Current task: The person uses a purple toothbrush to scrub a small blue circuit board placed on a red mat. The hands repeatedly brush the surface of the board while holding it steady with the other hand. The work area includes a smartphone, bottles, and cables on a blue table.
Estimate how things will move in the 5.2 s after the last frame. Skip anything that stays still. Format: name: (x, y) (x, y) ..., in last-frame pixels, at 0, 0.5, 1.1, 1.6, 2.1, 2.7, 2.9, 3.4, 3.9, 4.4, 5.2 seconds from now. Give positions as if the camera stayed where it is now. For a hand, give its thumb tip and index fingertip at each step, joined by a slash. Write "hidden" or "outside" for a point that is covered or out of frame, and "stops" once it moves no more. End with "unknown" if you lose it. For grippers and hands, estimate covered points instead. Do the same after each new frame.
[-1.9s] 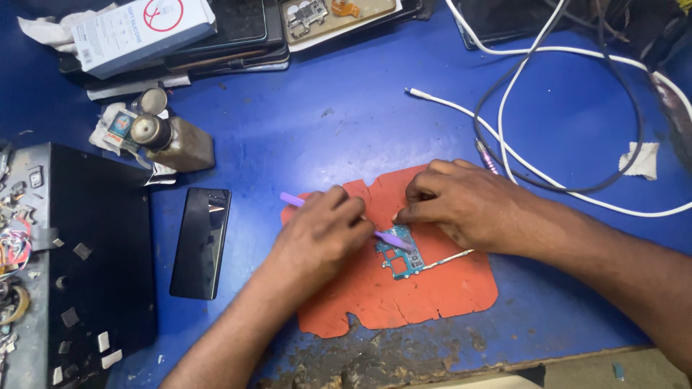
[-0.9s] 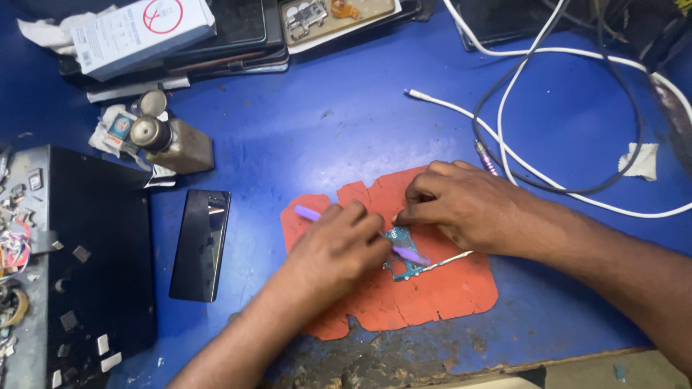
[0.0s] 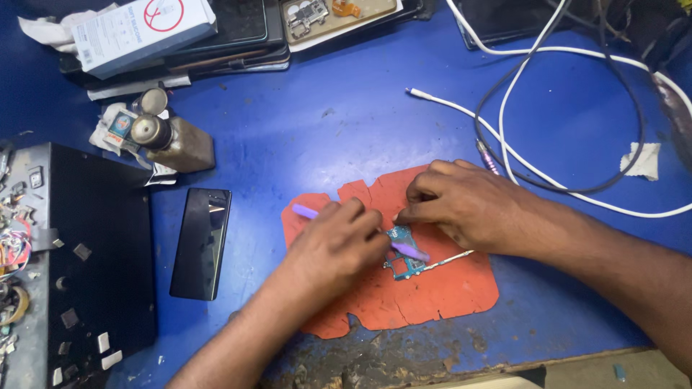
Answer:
purple toothbrush: (361, 233) (350, 222) (349, 222) (343, 220) (358, 233) (362, 235) (367, 240) (348, 224) (353, 257) (397, 230) (424, 207)
small blue circuit board: (404, 254) (405, 254) (404, 254) (405, 255) (404, 254) (405, 253) (404, 254) (404, 254) (407, 253) (402, 261) (389, 252)
left hand: (365, 253)/(364, 246) (359, 247)/(365, 238) (359, 244)/(368, 234) (355, 243)/(359, 235) (367, 254)/(372, 242) (370, 259)/(376, 249) (372, 258)/(375, 251) (367, 251)/(366, 246) (338, 239)/(349, 237) (401, 269)/(383, 201) (373, 285)/(385, 220)
right hand: (444, 226)/(397, 217) (443, 223)/(402, 220) (443, 222)/(402, 220) (445, 223)/(398, 219) (444, 226)/(401, 218) (444, 224)/(401, 218) (441, 224)/(402, 217) (444, 223)/(399, 219) (435, 221)/(402, 215) (426, 243)/(409, 229) (448, 200)/(440, 186)

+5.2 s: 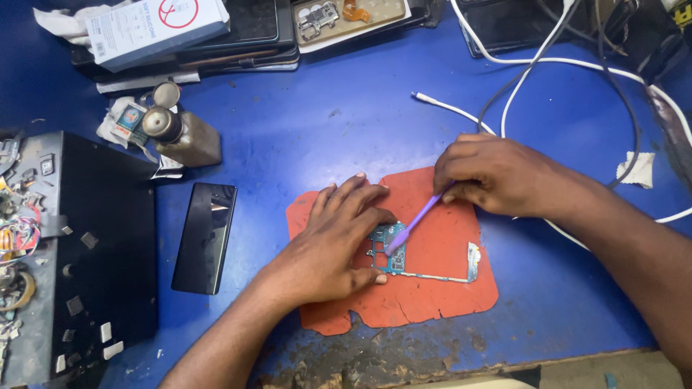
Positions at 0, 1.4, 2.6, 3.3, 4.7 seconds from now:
left hand: (377, 281)/(391, 218) (377, 282)/(384, 224) (375, 280)/(384, 221) (361, 271)/(384, 221) (361, 275)/(385, 222)
right hand: (451, 200)/(444, 187) (450, 204)/(433, 195) (462, 188)/(442, 190) (461, 206)/(436, 200) (459, 190)/(437, 191)

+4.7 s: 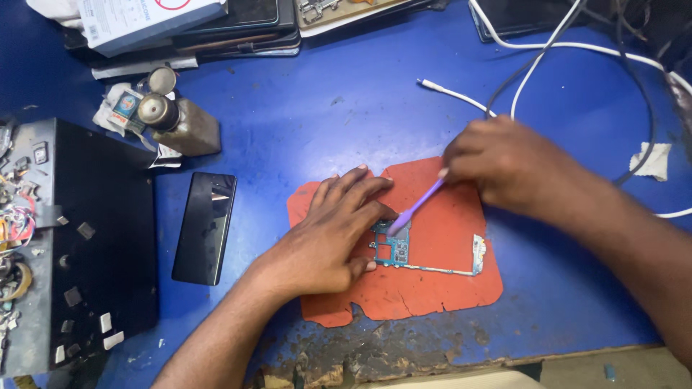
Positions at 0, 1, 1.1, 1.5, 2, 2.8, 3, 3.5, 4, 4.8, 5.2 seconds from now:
purple toothbrush: (431, 191) (432, 207) (418, 232) (425, 210) (417, 220) (432, 196) (436, 195) (432, 188) (417, 210) (433, 199) (417, 235)
right hand: (465, 182)/(442, 183) (466, 204)/(440, 195) (468, 211)/(434, 207) (477, 206)/(444, 199) (465, 202)/(438, 198) (478, 191)/(451, 185) (482, 183)/(459, 180) (453, 180)/(449, 180) (462, 191)/(447, 195) (454, 192)/(447, 191) (462, 211)/(442, 210)

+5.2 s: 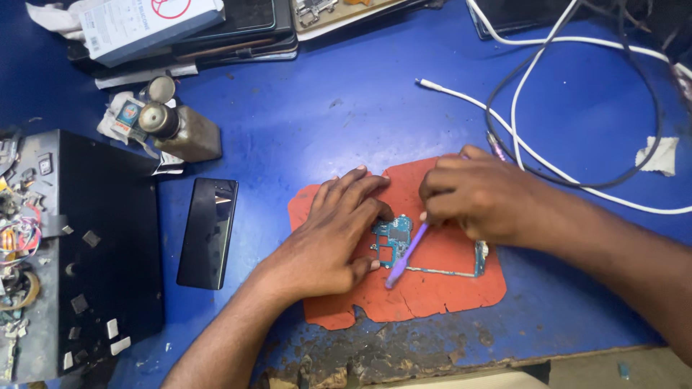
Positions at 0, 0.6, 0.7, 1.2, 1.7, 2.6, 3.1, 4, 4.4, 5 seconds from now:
purple toothbrush: (417, 237) (423, 217) (420, 224) (421, 207) (431, 189) (435, 190) (428, 216) (417, 220) (429, 192) (431, 192)
right hand: (463, 211)/(441, 210) (467, 206)/(447, 202) (465, 204)/(443, 206) (466, 204)/(451, 200) (455, 185)/(448, 185) (454, 194)/(445, 190) (467, 213)/(448, 209) (465, 200)/(439, 202) (460, 194)/(444, 189) (457, 189)/(444, 187)

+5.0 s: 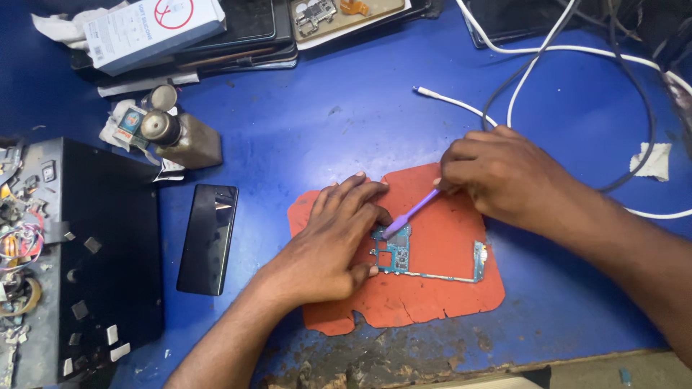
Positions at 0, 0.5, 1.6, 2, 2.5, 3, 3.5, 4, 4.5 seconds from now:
purple toothbrush: (429, 198) (418, 211) (436, 196) (423, 220) (432, 214) (419, 216) (435, 193) (424, 206) (434, 212)
right hand: (454, 195)/(442, 193) (466, 209)/(439, 202) (457, 192)/(447, 191) (471, 212)/(448, 204) (463, 211)/(439, 204) (468, 209)/(447, 201) (457, 192)/(449, 189) (480, 208)/(441, 193) (475, 214)/(447, 208)

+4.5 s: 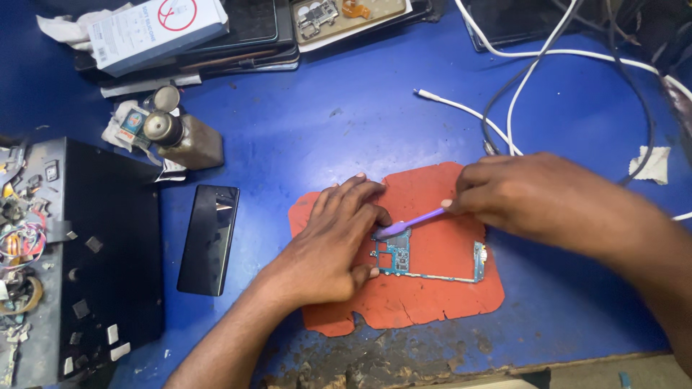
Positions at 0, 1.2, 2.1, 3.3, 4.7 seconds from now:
right hand: (475, 216)/(447, 210) (490, 217)/(457, 214) (486, 224)/(457, 217) (486, 224)/(459, 219) (486, 209)/(448, 198)

